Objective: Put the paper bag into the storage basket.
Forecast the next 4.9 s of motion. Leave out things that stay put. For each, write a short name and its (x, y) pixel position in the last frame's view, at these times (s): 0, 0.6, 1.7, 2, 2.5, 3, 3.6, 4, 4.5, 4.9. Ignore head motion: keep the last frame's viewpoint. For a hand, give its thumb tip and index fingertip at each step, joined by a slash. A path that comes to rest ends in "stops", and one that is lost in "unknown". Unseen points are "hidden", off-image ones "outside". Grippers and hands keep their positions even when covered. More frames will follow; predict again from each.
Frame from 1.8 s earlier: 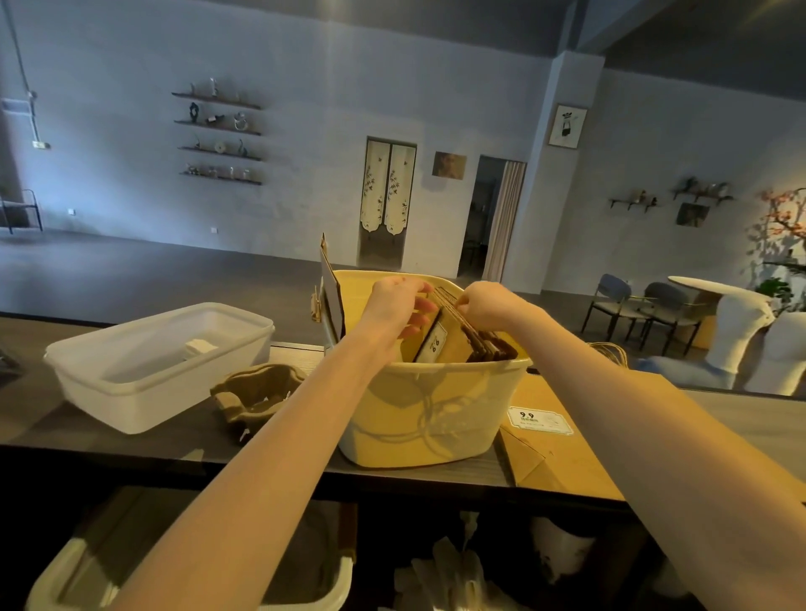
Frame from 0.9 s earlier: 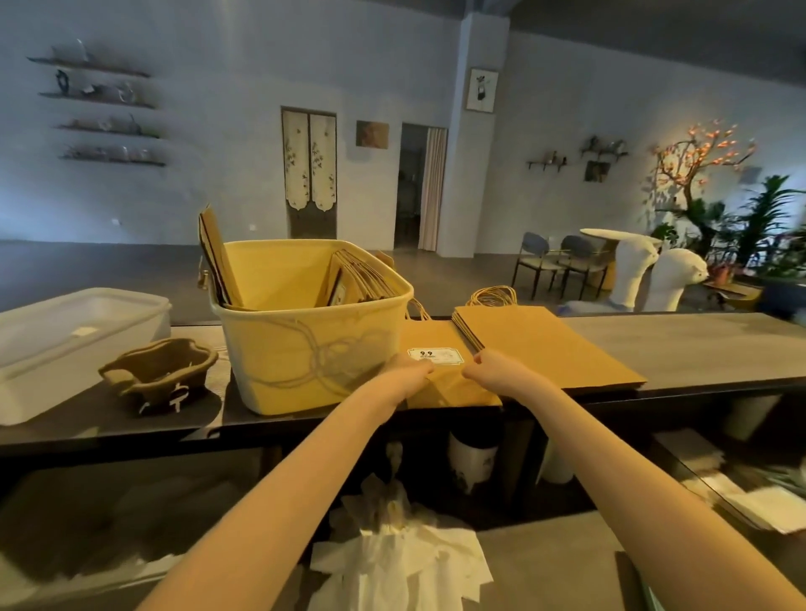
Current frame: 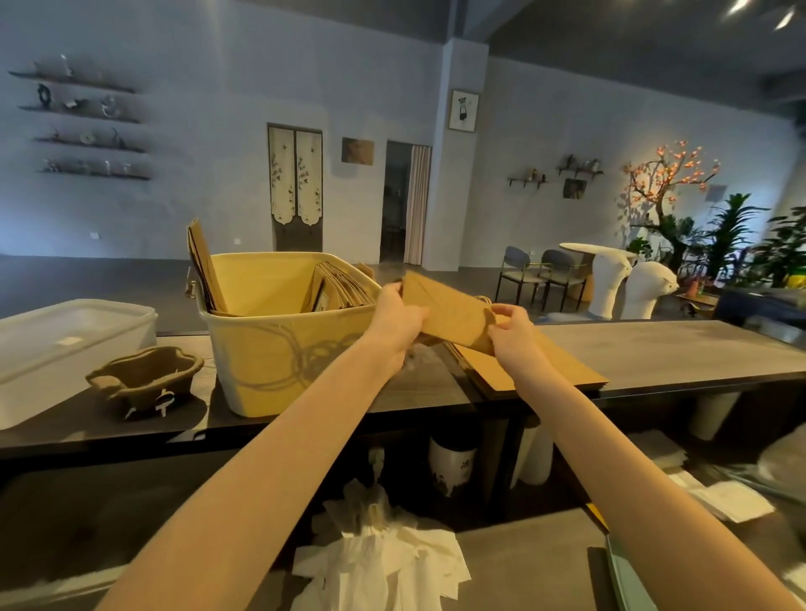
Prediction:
small brown paper bag with white label: (447, 312) (431, 245) (366, 248) (346, 223) (320, 289) (322, 303) (307, 294) stops
large brown paper bag: (548, 359) (548, 359) (548, 359) (548, 359) (548, 359) (548, 359) (548, 359) (548, 359) (507, 347) (509, 343)
left hand: (426, 311)/(409, 287) (362, 198)/(377, 167) (285, 179)/(285, 133) (287, 204)/(295, 200) (272, 227)/(290, 233) (272, 233)/(290, 241) (414, 265)/(430, 279) (474, 324)/(484, 333) (483, 341)/(477, 341) (469, 344)/(458, 336)
right hand: (491, 321)/(493, 305) (450, 226)/(469, 171) (363, 200)/(369, 193) (356, 193)/(364, 207) (320, 271)/(322, 262) (316, 293)/(326, 291) (457, 274)/(454, 275) (545, 340)/(548, 346) (554, 354)/(577, 357) (558, 356)/(563, 367)

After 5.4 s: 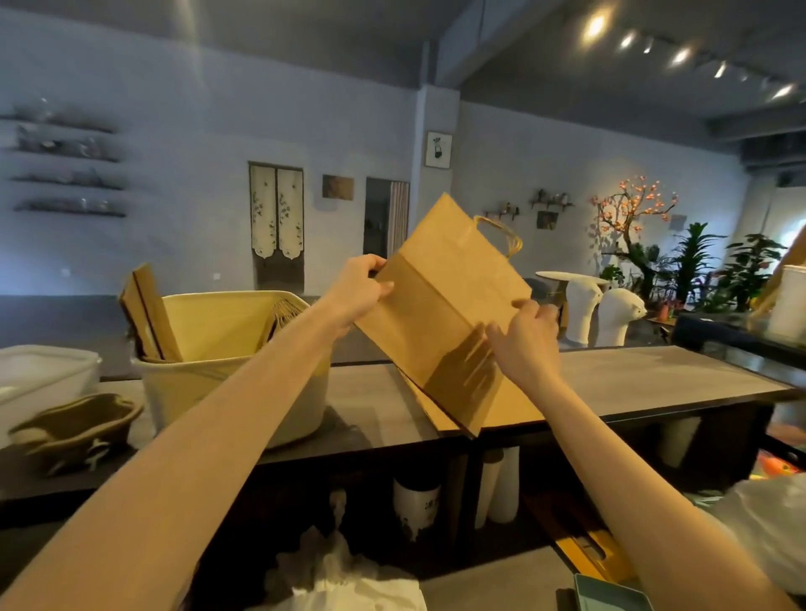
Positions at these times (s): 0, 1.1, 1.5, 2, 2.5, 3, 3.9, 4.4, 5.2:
large brown paper bag: (447, 309) (309, 293) (269, 265) (237, 276) (203, 311) (175, 327) (257, 326) stops
large brown paper bag: (506, 403) (506, 403) (506, 403) (506, 403) (506, 403) (506, 403) (506, 403) (506, 403) (452, 377)
left hand: (392, 277)/(392, 261) (157, 210)/(158, 210) (119, 270)/(123, 270) (129, 273)/(132, 277) (118, 269)/(126, 270) (117, 265)/(114, 267) (324, 271)/(333, 284) (416, 362)/(415, 366) (418, 385)/(407, 375)
right hand: (492, 319)/(519, 303) (354, 210)/(359, 236) (300, 204)/(312, 230) (258, 223)/(264, 239) (183, 285)/(186, 281) (117, 285)/(115, 312) (347, 276)/(339, 288) (491, 360)/(498, 371) (500, 391)/(512, 400)

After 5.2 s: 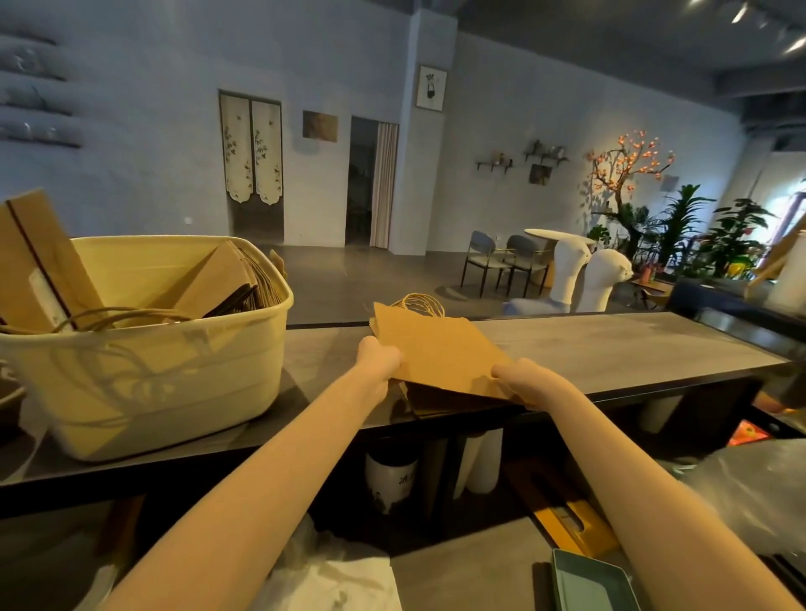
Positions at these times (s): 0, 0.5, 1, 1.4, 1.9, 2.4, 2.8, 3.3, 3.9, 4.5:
large brown paper bag: (214, 287) (214, 287) (214, 287) (214, 287) (214, 287) (210, 292) (189, 297) (100, 288) hidden hidden
large brown paper bag: (441, 353) (461, 347) (407, 388) (394, 254) (343, 203) (366, 227) (361, 212) (226, 187) (39, 260) outside
left hand: (401, 360)/(388, 348) (405, 283)/(420, 261) (351, 183)/(342, 161) (287, 139)/(286, 127) (208, 267)/(221, 256) (253, 287)/(265, 273) (203, 245)/(202, 239) (64, 225)/(63, 235) outside/(6, 221) outside
right hand: (495, 368)/(507, 378) (443, 263)/(449, 227) (467, 276)/(462, 286) (499, 207)/(480, 224) (441, 196)/(437, 201) (457, 221)/(455, 224) (454, 207)/(448, 214) (329, 163)/(333, 168) (113, 220)/(111, 210) outside

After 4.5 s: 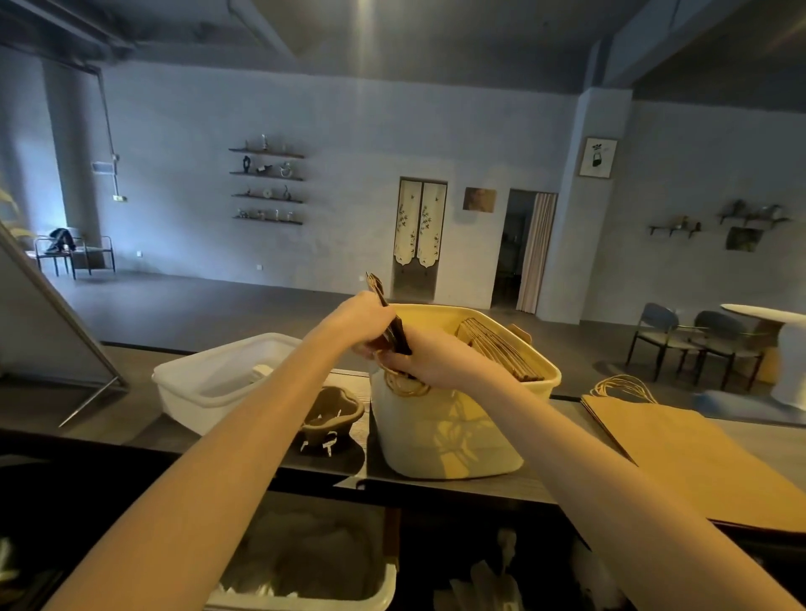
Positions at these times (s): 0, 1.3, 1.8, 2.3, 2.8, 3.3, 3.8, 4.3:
large brown paper bag: (394, 334) (415, 345) (394, 351) (394, 335) (387, 349) (393, 333) stops
bunch of large brown paper bags: (693, 460) (693, 460) (693, 460) (693, 460) (693, 460) (693, 460) (693, 460) (725, 460)
left hand: (388, 305)/(383, 316) (450, 264)/(443, 264) (391, 312)/(369, 287) (377, 307)/(383, 322) (380, 312)/(358, 308) (415, 279)/(407, 279) (604, 329)/(604, 338) (668, 433)/(665, 435)
right hand: (376, 354)/(381, 339) (443, 350)/(426, 330) (408, 362)/(402, 338) (433, 343)/(422, 328) (419, 366)/(400, 361) (443, 316)/(433, 321) (629, 323)/(613, 325) (775, 461)/(783, 469)

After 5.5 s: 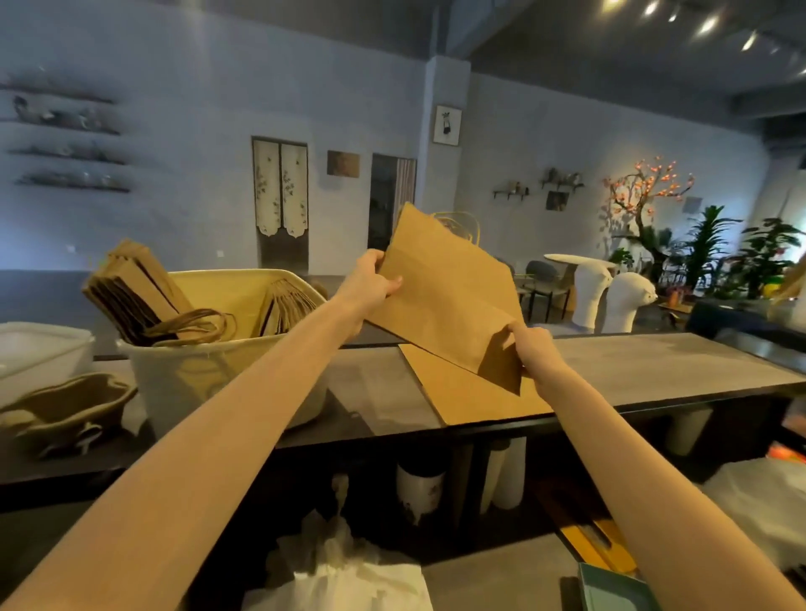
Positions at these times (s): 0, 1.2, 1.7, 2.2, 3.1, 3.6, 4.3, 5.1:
bunch of large brown paper bags: (447, 296) (254, 384) (235, 238) (271, 193) (174, 279) (157, 298) (144, 297) (144, 297)
left hand: (400, 275)/(390, 259) (168, 176)/(144, 163) (44, 147)/(9, 142) (160, 267)/(157, 278) (139, 272)/(142, 272) (115, 257)/(123, 252) (143, 223)/(156, 224) (426, 354)/(417, 356)
right hand: (510, 324)/(504, 340) (321, 213)/(308, 244) (346, 164)/(334, 191) (363, 185)/(366, 198) (196, 270)/(207, 263) (168, 287)/(174, 279) (171, 252)/(176, 263) (496, 356)/(498, 370)

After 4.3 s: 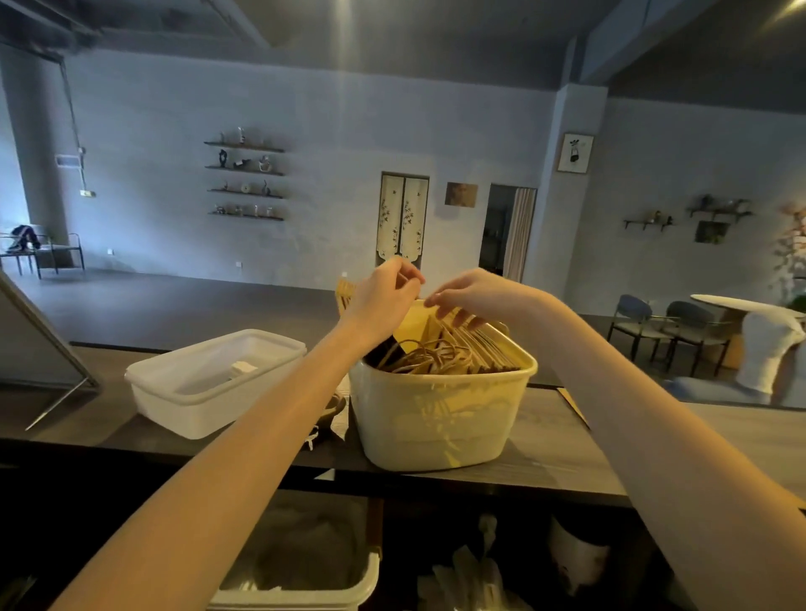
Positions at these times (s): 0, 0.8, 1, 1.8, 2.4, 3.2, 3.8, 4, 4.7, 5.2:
large brown paper bag: (572, 403) (572, 403) (709, 448) (734, 434) (755, 471) (602, 246) (441, 301) (410, 315) (385, 320) (377, 334)
left hand: (417, 272)/(422, 273) (640, 419)/(621, 418) (647, 434)/(615, 422) (663, 403)/(653, 387) (679, 344)/(665, 328) (501, 252)/(504, 247) (405, 307)/(412, 312) (390, 314)/(385, 298) (370, 306)/(371, 301) (382, 311)/(379, 310)
right hand: (428, 296)/(423, 304) (726, 435)/(735, 454) (736, 464)/(754, 464) (745, 476)/(759, 484) (722, 384)/(710, 363) (668, 220)/(655, 227) (461, 259)/(458, 246) (424, 309)/(430, 304) (392, 315)/(394, 325) (434, 301)/(423, 315)

